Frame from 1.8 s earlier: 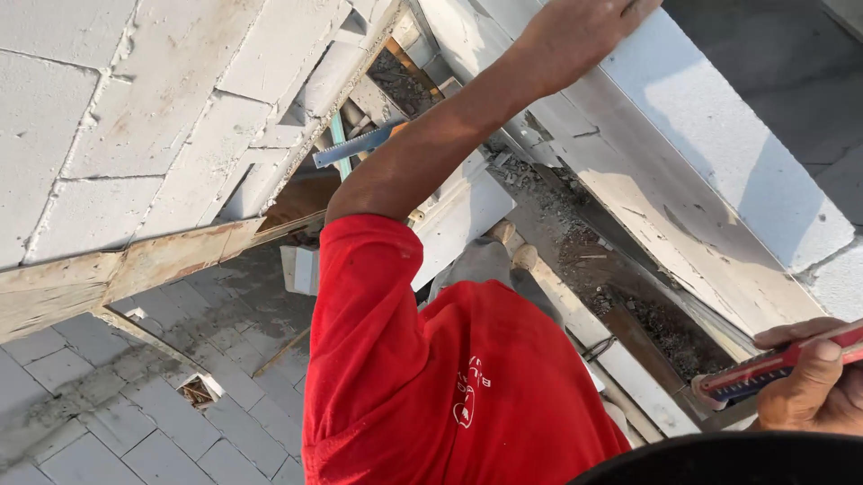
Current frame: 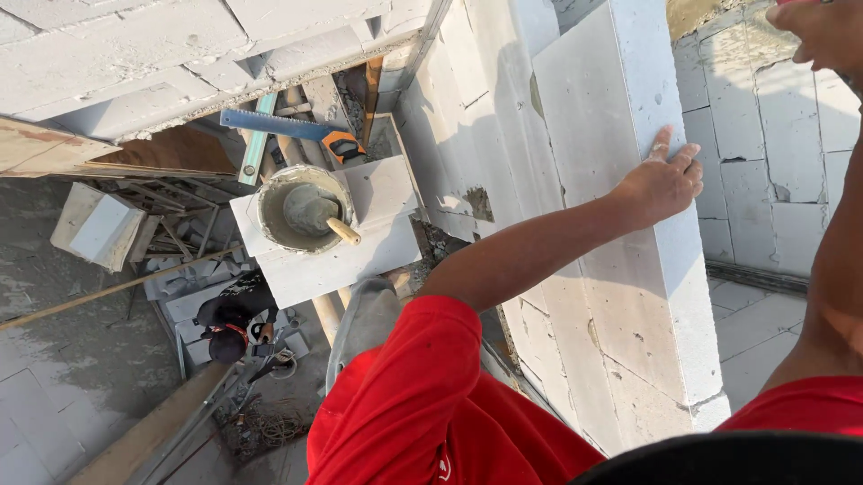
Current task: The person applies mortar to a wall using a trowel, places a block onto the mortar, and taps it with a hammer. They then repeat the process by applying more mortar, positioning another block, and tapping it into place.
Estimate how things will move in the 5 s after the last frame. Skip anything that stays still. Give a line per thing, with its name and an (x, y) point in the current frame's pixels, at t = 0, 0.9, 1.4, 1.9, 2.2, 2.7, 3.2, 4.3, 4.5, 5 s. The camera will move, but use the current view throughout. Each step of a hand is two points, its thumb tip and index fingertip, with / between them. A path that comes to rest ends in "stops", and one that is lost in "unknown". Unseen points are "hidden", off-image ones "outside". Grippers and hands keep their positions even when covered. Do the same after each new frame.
claw hammer with red and blue handle: hidden hidden (645, 386) (651, 300) (656, 232) (673, 242) (654, 189) hidden hidden hidden
mortar bucket: (305, 210) (305, 210) (305, 210) (305, 210) (305, 210) (305, 210) (305, 210) (305, 210) (317, 229) (343, 250)
trowel with wooden handle: (328, 220) (328, 220) (328, 220) (328, 220) (328, 220) (328, 220) (328, 220) (326, 234) (324, 233) (378, 251)
left hand: (659, 189)/(691, 177) (654, 173)/(716, 164) (641, 184)/(709, 166) (619, 148)/(655, 131) (623, 129)/(691, 111) (594, 159)/(640, 117) (340, 355)/(320, 368) (294, 267)/(301, 274) (300, 257)/(301, 262) (319, 277)/(310, 268)

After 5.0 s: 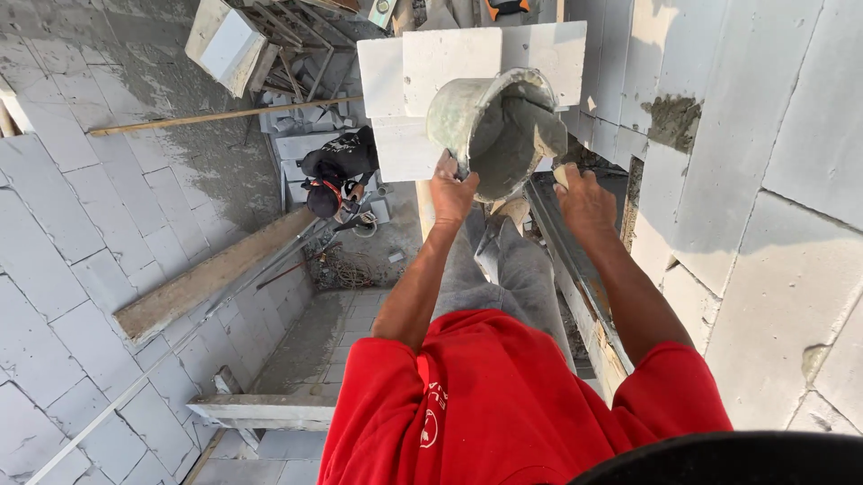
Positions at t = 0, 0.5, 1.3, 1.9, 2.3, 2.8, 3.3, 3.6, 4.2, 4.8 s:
mortar bucket: (496, 132) (559, 178) (650, 77) (460, 42) (450, 25) (505, 5) outside outside outside outside
trowel with wooden handle: (553, 151) (558, 252) outside outside outside outside outside (726, 36) (643, 64) outside
left hand: (474, 176)/(464, 159) (520, 247)/(509, 218) (607, 168)/(606, 157) (431, 96)/(428, 83) (410, 75)/(405, 72) (462, 47)/(459, 35) (466, 36)/(461, 27) (515, 0)/outside (583, 6)/outside (445, 21)/(440, 12)
right hand: (552, 190)/(565, 169) (570, 300)/(581, 273) outside outside outside outside outside (748, 107)/(789, 80) (697, 161)/(681, 143) outside

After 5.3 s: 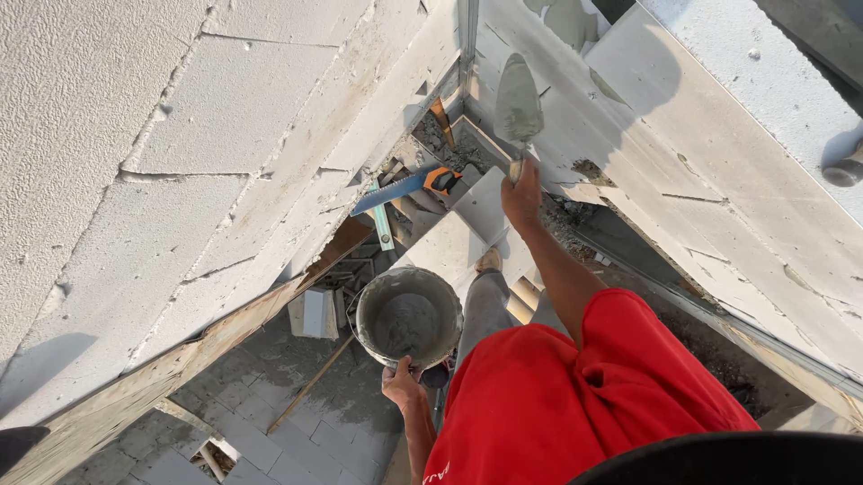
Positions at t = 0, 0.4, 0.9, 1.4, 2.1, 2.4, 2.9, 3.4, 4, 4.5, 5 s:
mortar bucket: (409, 318) (452, 268) (492, 271) (454, 261) (410, 342) (417, 340) (421, 335) (422, 338) stops
trowel with wooden handle: (519, 128) (519, 263) (507, 303) (530, 229) (644, 147) (609, 128) (593, 182) (634, 105) (639, 146) (621, 191) (671, 227)
left hand: (406, 357)/(404, 365) (437, 311)/(425, 294) (457, 311)/(449, 289) (437, 310)/(433, 307) (403, 376)/(399, 375) (410, 379)/(405, 374) (411, 373)/(409, 372) stops
right hand: (505, 181)/(523, 161) (532, 303)/(536, 286) (520, 341)/(530, 320) (526, 276)/(534, 271) (651, 187)/(623, 187) (615, 156)/(599, 160) (601, 204)/(582, 208) (639, 114)/(618, 118) (592, 153)/(606, 159) (615, 217)/(618, 225) (654, 266)/(663, 271)

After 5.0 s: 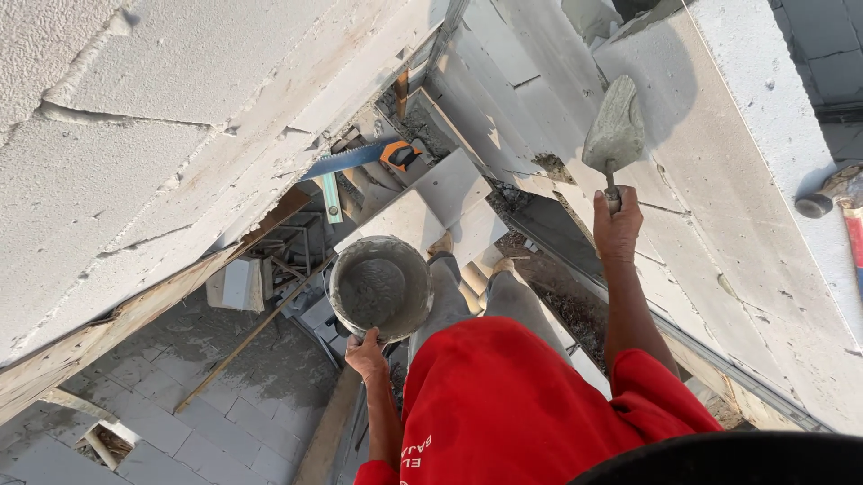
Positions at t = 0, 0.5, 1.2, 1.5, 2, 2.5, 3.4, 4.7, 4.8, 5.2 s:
mortar bucket: (382, 288) (384, 287) (421, 252) (433, 248) (404, 253) (367, 286) (378, 279) (359, 263) (350, 268) (332, 288)
trowel with wooden handle: (612, 151) (594, 98) (443, 280) (457, 286) (534, 177) (563, 106) (552, 111) (377, 248) (355, 250) (326, 268)
short cut white block: (406, 222) (406, 222) (406, 222) (406, 222) (406, 222) (406, 222) (406, 222) (406, 222) (406, 222) (283, 159)
left hand: (374, 327)/(371, 327) (378, 327)/(375, 328) (417, 291)/(405, 280) (417, 285)/(407, 269) (394, 292)/(388, 288) (368, 320)/(365, 322) (382, 315)/(378, 315) (378, 306)/(375, 304) (373, 308)/(372, 307) (362, 319)/(362, 319)
right hand: (597, 191)/(605, 195) (603, 127)/(584, 134) (470, 285)/(474, 266) (485, 301)/(496, 287) (530, 181)/(529, 191) (583, 122)/(559, 132) (567, 126)/(553, 139) (463, 220)/(467, 223) (446, 216)/(448, 219) (372, 193)/(357, 168)

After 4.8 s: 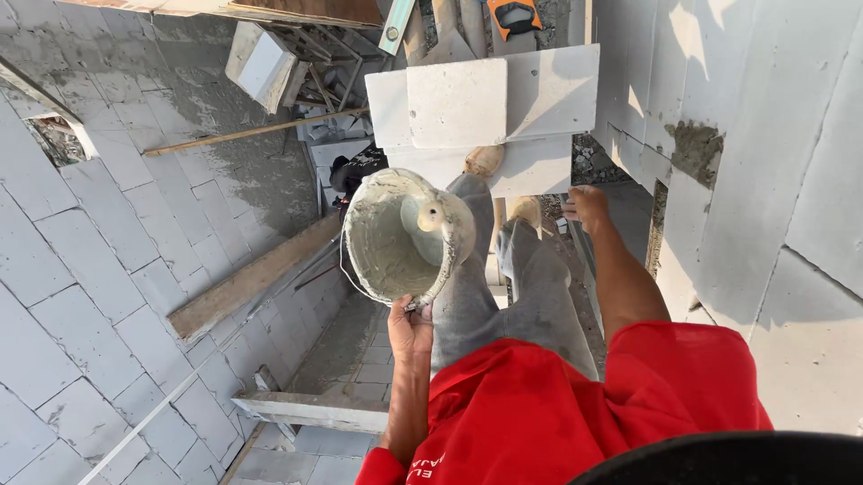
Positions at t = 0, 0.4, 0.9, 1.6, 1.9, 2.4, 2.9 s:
mortar bucket: (405, 238) (363, 216) (380, 232) (369, 219) (394, 155) (427, 97) (508, 186)
trowel with wooden handle: (429, 222) (367, 186) (384, 205) (379, 190) (414, 131) (453, 76) (536, 163)
short cut white block: (457, 102) (469, 81) (470, 102) (463, 140) (501, 156) (599, 195) (619, 334)
left hand: (408, 296)/(406, 288) (384, 274)/(383, 270) (390, 284)/(392, 284) (384, 269)/(383, 268) (403, 209)/(398, 205) (427, 147)/(425, 144) (549, 256)/(576, 237)
right hand: (570, 187)/(569, 190) (487, 85)/(490, 29) (474, 113)/(481, 75) (480, 163)/(492, 117) (515, 193)/(535, 156) (594, 244)/(647, 225) (627, 374)/(698, 349)

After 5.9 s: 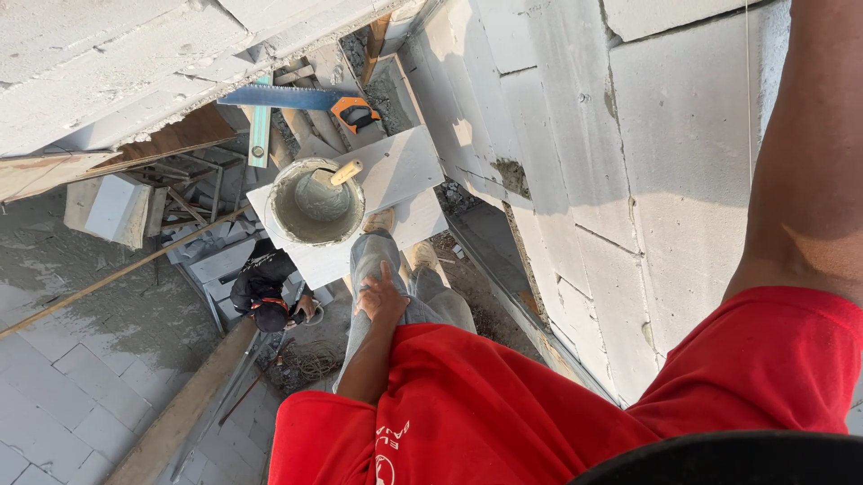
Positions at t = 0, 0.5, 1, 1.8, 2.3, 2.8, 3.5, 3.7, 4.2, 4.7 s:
claw hammer with red and blue handle: hidden hidden (831, 341) (823, 304) outside (760, 74) (738, 115) (745, 108) (777, 110) (761, 101)
short cut white block: (667, 13) (667, 13) (667, 13) outside outside outside outside outside outside outside
left hand: (409, 299)/(381, 259) (404, 299)/(377, 255) (573, 10)/outside outside outside outside outside outside outside outside

